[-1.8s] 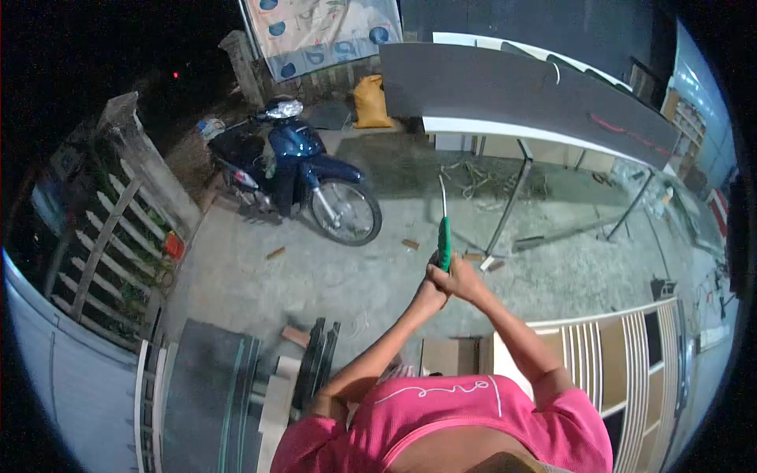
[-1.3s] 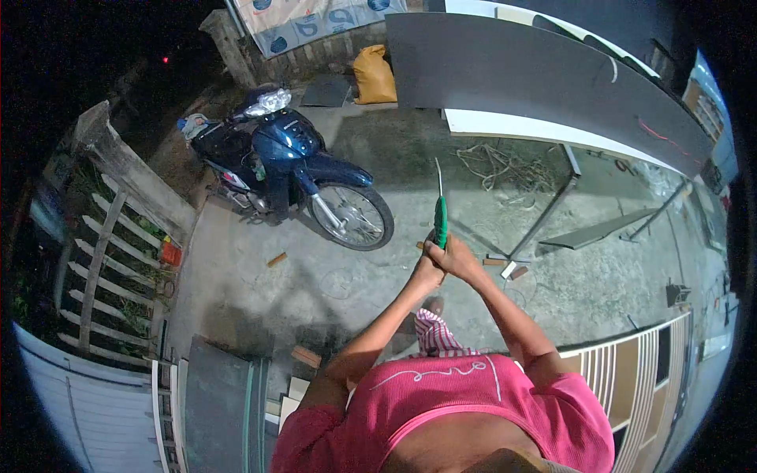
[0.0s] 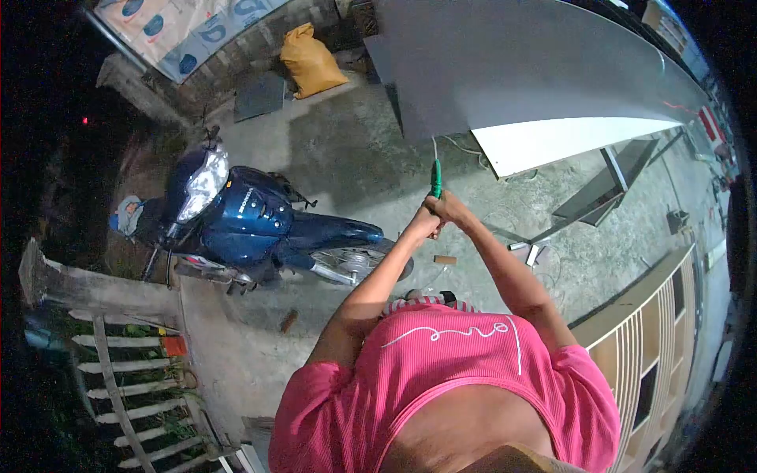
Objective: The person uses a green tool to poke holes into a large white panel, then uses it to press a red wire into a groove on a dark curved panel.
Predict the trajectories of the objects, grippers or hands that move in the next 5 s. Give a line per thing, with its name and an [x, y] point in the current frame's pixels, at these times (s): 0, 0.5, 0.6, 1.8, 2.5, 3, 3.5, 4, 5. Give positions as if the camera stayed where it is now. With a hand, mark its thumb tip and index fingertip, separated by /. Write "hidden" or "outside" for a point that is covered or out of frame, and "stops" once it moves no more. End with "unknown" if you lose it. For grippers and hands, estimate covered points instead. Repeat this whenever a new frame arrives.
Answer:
green-handled tool with metal tip: [436, 173] [432, 172] [440, 178] [555, 192] [631, 166] [657, 106] [648, 87] [629, 134] [591, 142]
left hand: [448, 212]/[442, 217] [436, 216]/[430, 218] [444, 222]/[438, 225] [554, 236]/[546, 212] [621, 206]/[615, 195] [652, 132]/[644, 111] [641, 109]/[635, 99] [632, 161]/[623, 154] [601, 169]/[587, 162]
right hand: [426, 201]/[433, 203] [418, 200]/[425, 209] [426, 205]/[432, 209] [538, 220]/[533, 215] [625, 191]/[615, 188] [659, 121]/[647, 114] [653, 99]/[642, 98] [634, 144]/[622, 146] [602, 153]/[587, 158]

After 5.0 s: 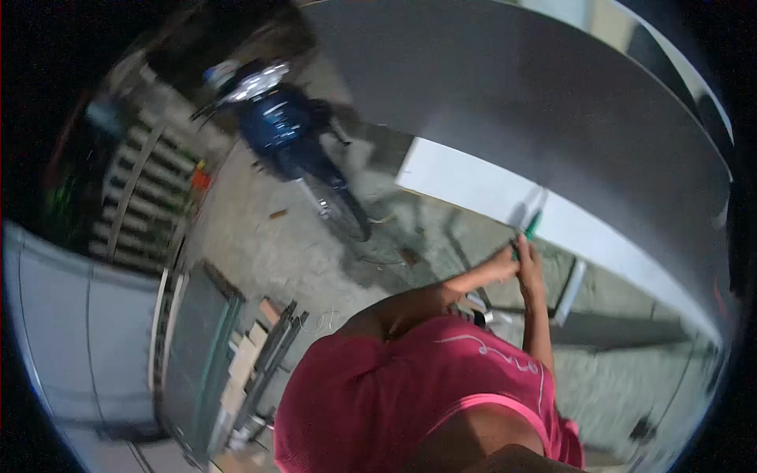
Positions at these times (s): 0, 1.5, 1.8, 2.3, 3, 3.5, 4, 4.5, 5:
green-handled tool with metal tip: [533, 222] [606, 394] [624, 413] [684, 339] [684, 320] [685, 322] [706, 324] hidden hidden
left hand: [522, 261]/[520, 244] [567, 414]/[578, 402] [593, 423]/[598, 416] [662, 373]/[661, 367] [673, 349]/[671, 337] [674, 351]/[673, 337] [695, 356]/[692, 343] unknown
right hand: [523, 239]/[517, 238] [590, 413]/[596, 398] [608, 426]/[613, 413] [673, 362]/[672, 348] [678, 337]/[668, 339] [679, 341]/[669, 335] [696, 351]/[694, 331] [712, 347]/[714, 327] unknown

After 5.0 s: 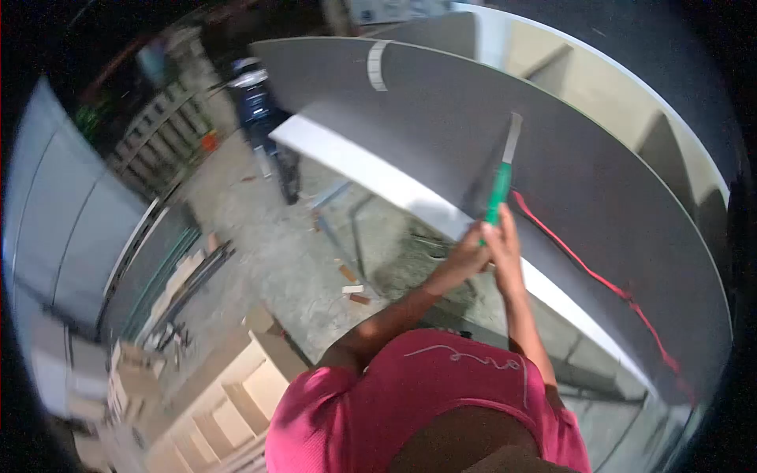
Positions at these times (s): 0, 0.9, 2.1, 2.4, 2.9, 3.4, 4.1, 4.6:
green-handled tool with metal tip: [502, 181] [520, 188] [579, 380] [620, 379] [665, 342] [667, 343] [673, 348] [671, 338]
left hand: [503, 239]/[501, 241] [520, 245]/[513, 215] [558, 422]/[551, 390] [597, 430]/[601, 412] [647, 383]/[643, 376] [648, 377]/[650, 358] [657, 377]/[656, 354] [659, 375]/[658, 359]
right hand: [484, 229]/[502, 205] [514, 233]/[513, 208] [565, 428]/[573, 393] [593, 426]/[600, 390] [652, 383]/[652, 350] [658, 379]/[650, 358] [667, 384]/[659, 359] [660, 371]/[652, 346]

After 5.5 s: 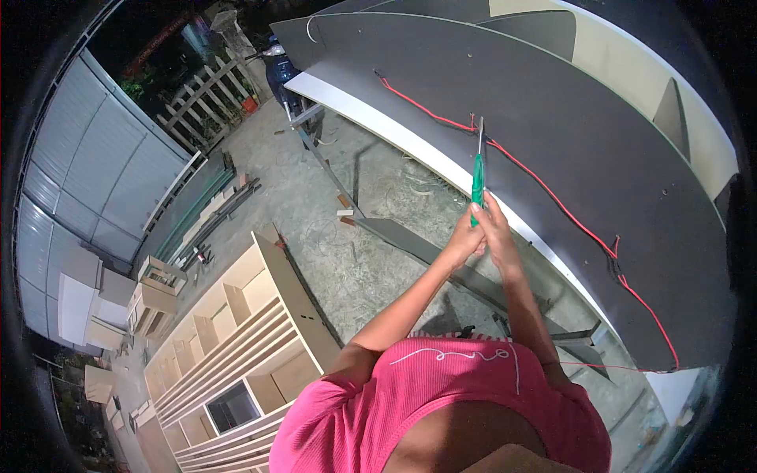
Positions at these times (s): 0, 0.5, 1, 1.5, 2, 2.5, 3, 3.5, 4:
green-handled tool with metal tip: [478, 171] [464, 187] [471, 195] [473, 206] [493, 222] [554, 235] [608, 245] [608, 259] [608, 258]
left hand: [488, 220]/[487, 216] [481, 230]/[480, 225] [480, 228]/[481, 228] [485, 242]/[484, 242] [497, 272]/[500, 258] [533, 287]/[539, 265] [565, 304]/[586, 274] [569, 298]/[586, 262] [569, 294]/[583, 258]
right hand: [477, 206]/[480, 193] [466, 219]/[473, 209] [468, 220]/[471, 214] [476, 229]/[473, 224] [487, 260]/[492, 242] [529, 280]/[539, 254] [572, 288]/[585, 261] [576, 283]/[585, 260] [575, 284]/[577, 266]

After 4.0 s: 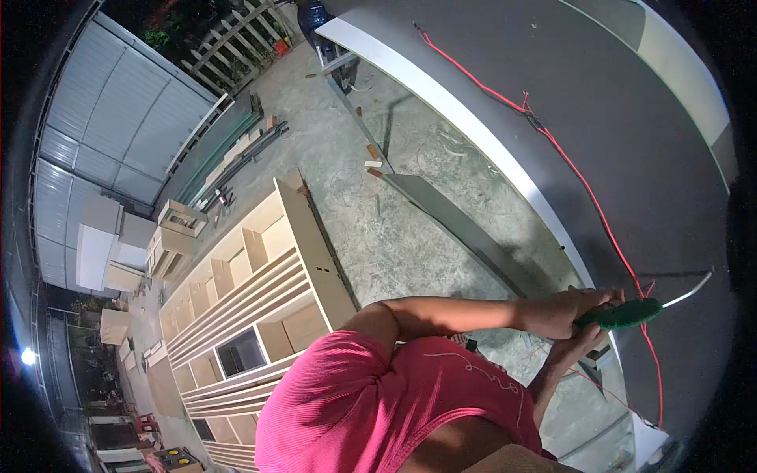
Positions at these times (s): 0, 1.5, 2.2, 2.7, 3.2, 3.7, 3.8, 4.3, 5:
green-handled tool with metal tip: [639, 310] [577, 336] [578, 336] [606, 436] hidden hidden hidden [623, 459] [624, 456]
left hand: [590, 336]/[616, 302] [545, 363]/[549, 356] [546, 364]/[547, 358] [560, 452]/[568, 439] outside outside/[624, 468] outside/[622, 472] [587, 469]/[590, 465] [588, 465]/[591, 463]
right hand: [599, 327]/[606, 299] [552, 366]/[554, 347] [552, 365]/[554, 346] [570, 446]/[583, 430] unknown

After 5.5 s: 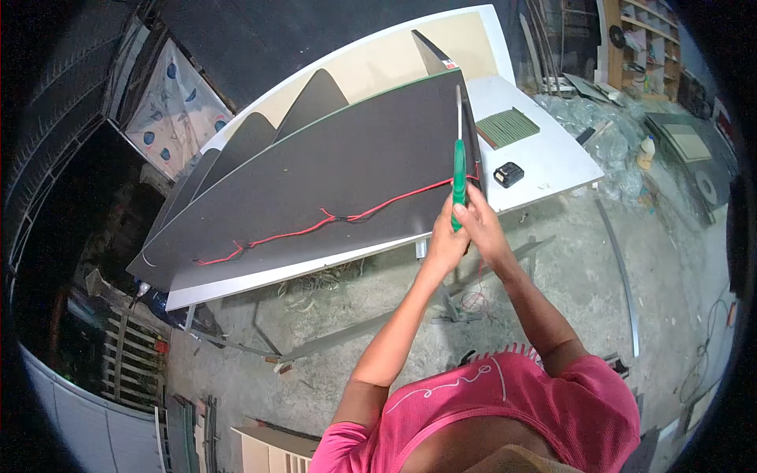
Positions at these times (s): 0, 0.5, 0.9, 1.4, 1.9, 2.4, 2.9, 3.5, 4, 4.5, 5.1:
green-handled tool with metal tip: [459, 160] [457, 147] [437, 153] [299, 203] [283, 210] [284, 210] [237, 248] [205, 259] [212, 252] [213, 254] [183, 268]
left hand: [471, 216]/[462, 195] [464, 198]/[458, 176] [450, 212]/[437, 181] [328, 245]/[323, 231] [307, 248]/[304, 230] [307, 248]/[301, 231] [260, 279]/[256, 265] [222, 278]/[223, 277] [226, 274]/[225, 267] [229, 281]/[221, 266] [200, 282]/[200, 281]
right hand: [457, 206]/[456, 183] [452, 188]/[454, 168] [432, 196]/[432, 176] [305, 242]/[309, 218] [287, 245]/[297, 225] [282, 246]/[293, 228] [236, 279]/[246, 263] [209, 280]/[218, 267] [213, 276]/[219, 263] [208, 282]/[216, 266] [187, 286]/[190, 275]

